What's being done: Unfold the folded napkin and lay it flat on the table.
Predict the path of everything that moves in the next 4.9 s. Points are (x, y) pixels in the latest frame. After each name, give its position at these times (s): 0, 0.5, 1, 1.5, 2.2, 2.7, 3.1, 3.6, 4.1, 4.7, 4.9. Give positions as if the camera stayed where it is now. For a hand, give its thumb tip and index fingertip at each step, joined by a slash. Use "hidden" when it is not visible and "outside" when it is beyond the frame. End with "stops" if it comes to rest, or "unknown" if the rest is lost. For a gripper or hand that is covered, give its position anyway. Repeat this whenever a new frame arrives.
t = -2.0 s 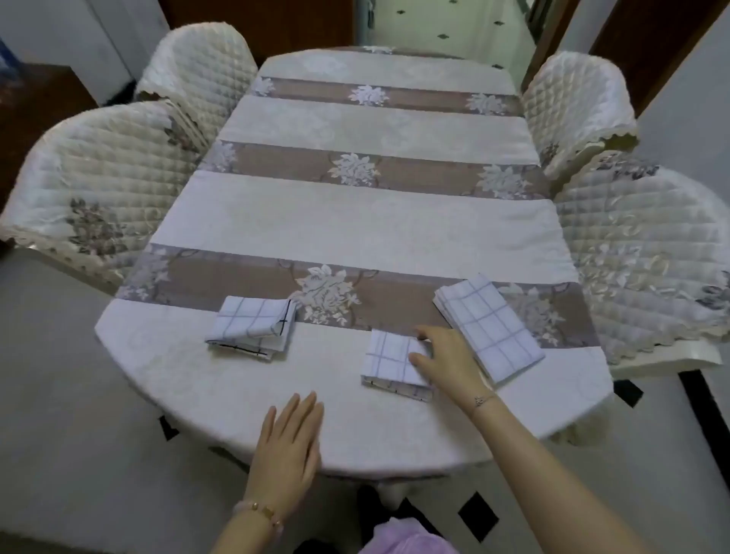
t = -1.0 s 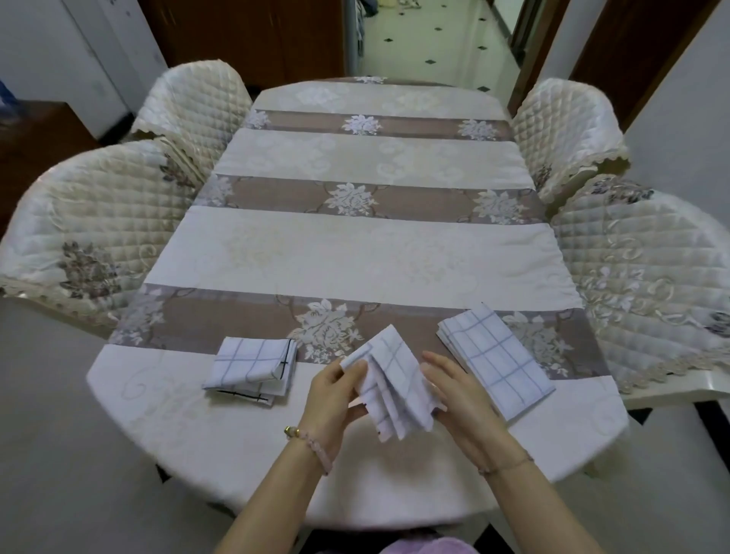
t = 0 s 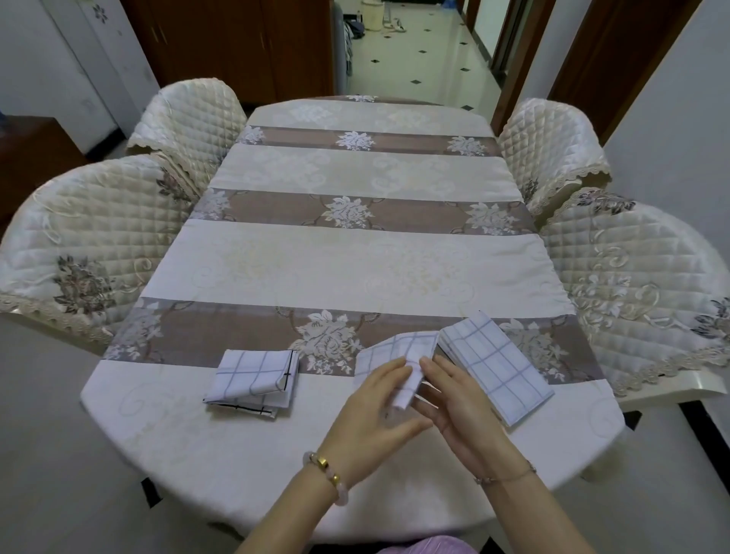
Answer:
white grid-patterned napkin: (397, 360) (412, 355) (401, 407) (414, 373) (371, 336) (379, 348) (387, 350) (386, 404) (377, 400) (378, 408) (370, 395)
left hand: (433, 416)/(419, 364) (389, 337)/(395, 351) (337, 338)/(346, 344) (347, 377)/(352, 382) (384, 309)/(392, 321) (395, 338)/(400, 326) (277, 285)/(280, 283) (294, 318)/(286, 305) (400, 466)/(401, 433) (478, 445)/(462, 408) (416, 392)/(420, 401)
right hand: (418, 360)/(401, 356) (425, 337)/(422, 346) (459, 331)/(454, 329) (474, 316)/(468, 313) (368, 373)/(377, 321) (390, 354)/(382, 333) (488, 306)/(477, 310) (471, 330)/(467, 346) (476, 413)/(475, 421) (474, 411)/(472, 432) (480, 400)/(473, 404)

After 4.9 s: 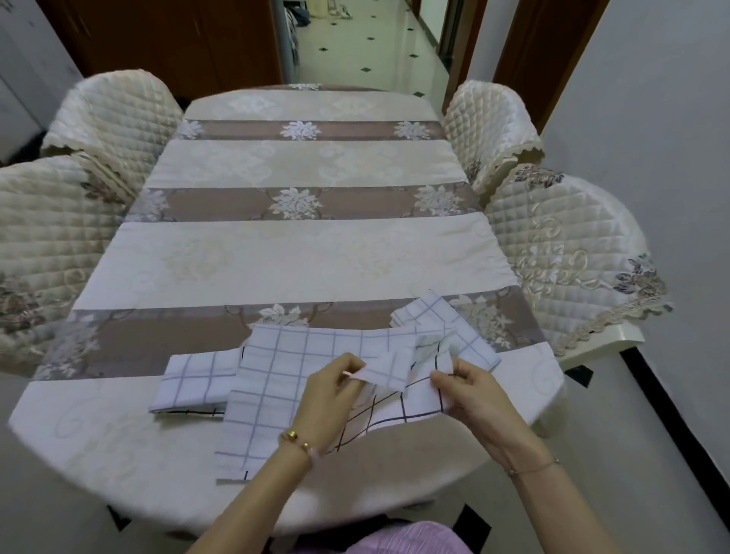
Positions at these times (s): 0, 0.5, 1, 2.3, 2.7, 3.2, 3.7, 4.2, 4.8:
white grid-patterned napkin: (319, 383) (325, 319) (237, 338) outside outside outside outside (105, 75) (184, 103)
left hand: (364, 374)/(368, 382) (196, 250)/(202, 261) outside/(17, 266) outside outside outside outside (110, 21)/(117, 33) (237, 58)/(234, 61)
right hand: (426, 374)/(421, 379) (470, 251)/(447, 248) (367, 244)/(359, 235) outside outside outside (21, 82)/(17, 90) (144, 56)/(142, 64) (207, 104)/(199, 106)

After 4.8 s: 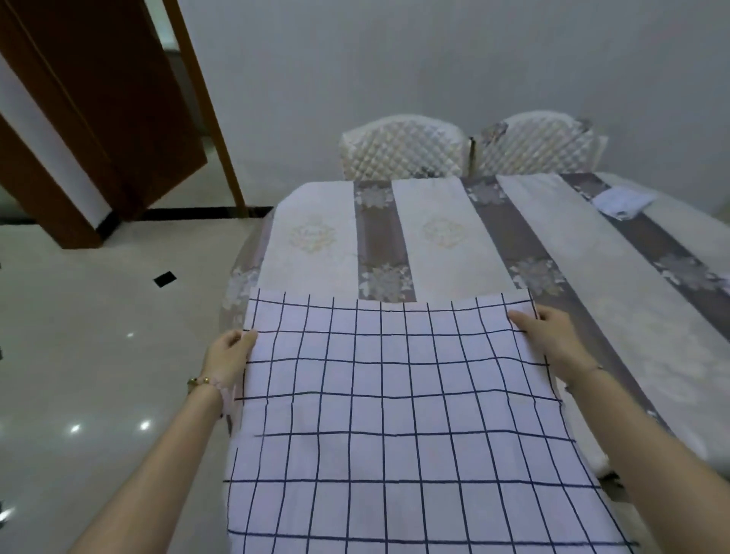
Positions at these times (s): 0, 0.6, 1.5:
white grid-patterned napkin: (399, 428) (408, 372) (410, 377)
left hand: (255, 330)/(256, 341) (298, 312)/(298, 319) (395, 414)/(389, 409)
right hand: (508, 313)/(513, 325) (486, 293)/(500, 297) (474, 327)/(473, 312)

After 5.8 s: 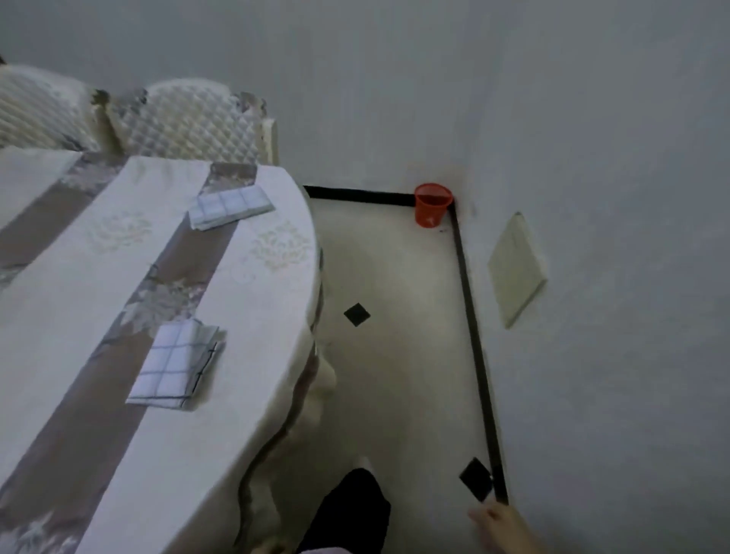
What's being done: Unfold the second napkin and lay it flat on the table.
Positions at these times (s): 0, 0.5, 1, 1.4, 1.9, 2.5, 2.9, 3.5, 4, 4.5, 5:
white grid-patterned napkin: (171, 362) (171, 362) (171, 362) (174, 359) (209, 302) (234, 291) (240, 285) (207, 298) (206, 289) (189, 275) (218, 299)

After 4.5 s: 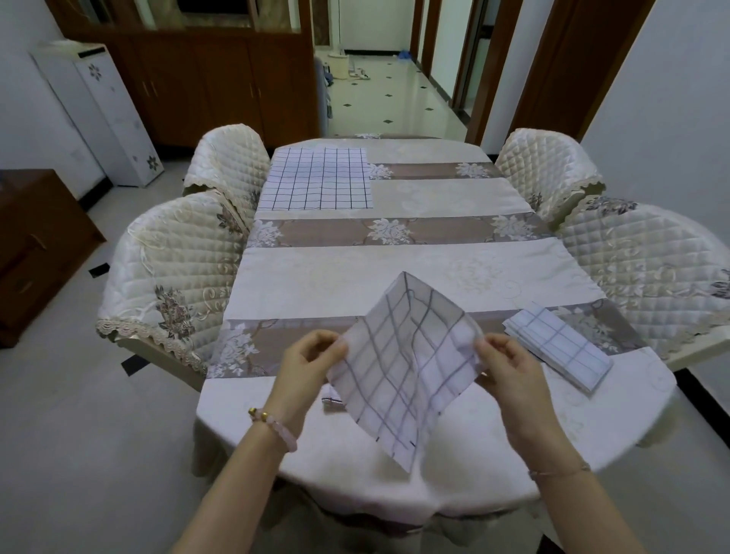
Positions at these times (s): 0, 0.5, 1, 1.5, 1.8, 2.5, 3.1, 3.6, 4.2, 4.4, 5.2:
white grid-patterned napkin: (407, 363) (403, 398) (437, 433) (434, 437) (451, 437) (418, 393) (387, 385) (340, 447) outside outside outside
left hand: (347, 343)/(348, 347) (295, 308)/(296, 310) (337, 473)/(340, 460) (349, 439)/(350, 440) (377, 405)/(370, 420) (311, 367)/(310, 365) (220, 300)/(215, 309) (133, 478)/(141, 476) outside outside outside
right hand: (473, 338)/(467, 342) (506, 310)/(499, 309) (520, 360)/(516, 360) (408, 408)/(408, 382) (373, 438)/(368, 405) (525, 340)/(521, 351) (553, 296)/(539, 306) (432, 333)/(439, 346) (114, 442)/(138, 465) (59, 502)/(65, 527) (4, 272)/(15, 286)

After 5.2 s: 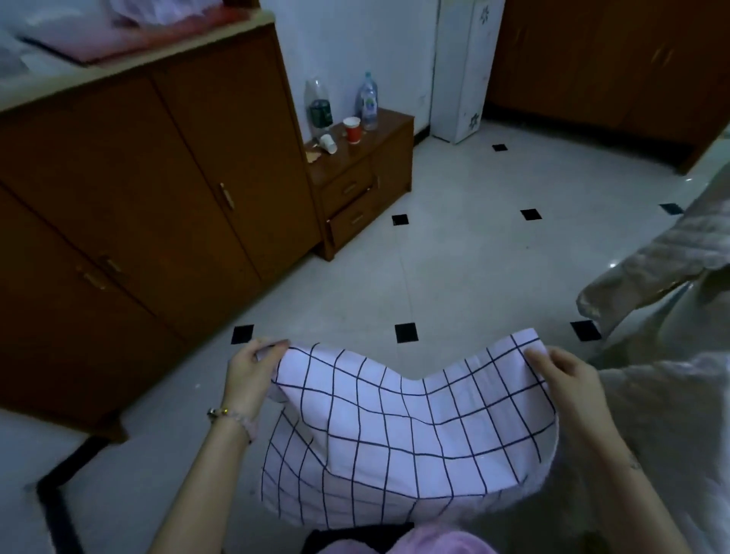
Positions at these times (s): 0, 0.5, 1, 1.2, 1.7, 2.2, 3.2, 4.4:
white grid-patterned napkin: (411, 440) (500, 278) (709, 233) outside outside outside outside outside
left hand: (287, 345)/(290, 340) (450, 187)/(454, 185) outside outside outside outside outside outside
right hand: (526, 351)/(517, 365) (649, 236)/(631, 248) outside outside outside outside outside outside

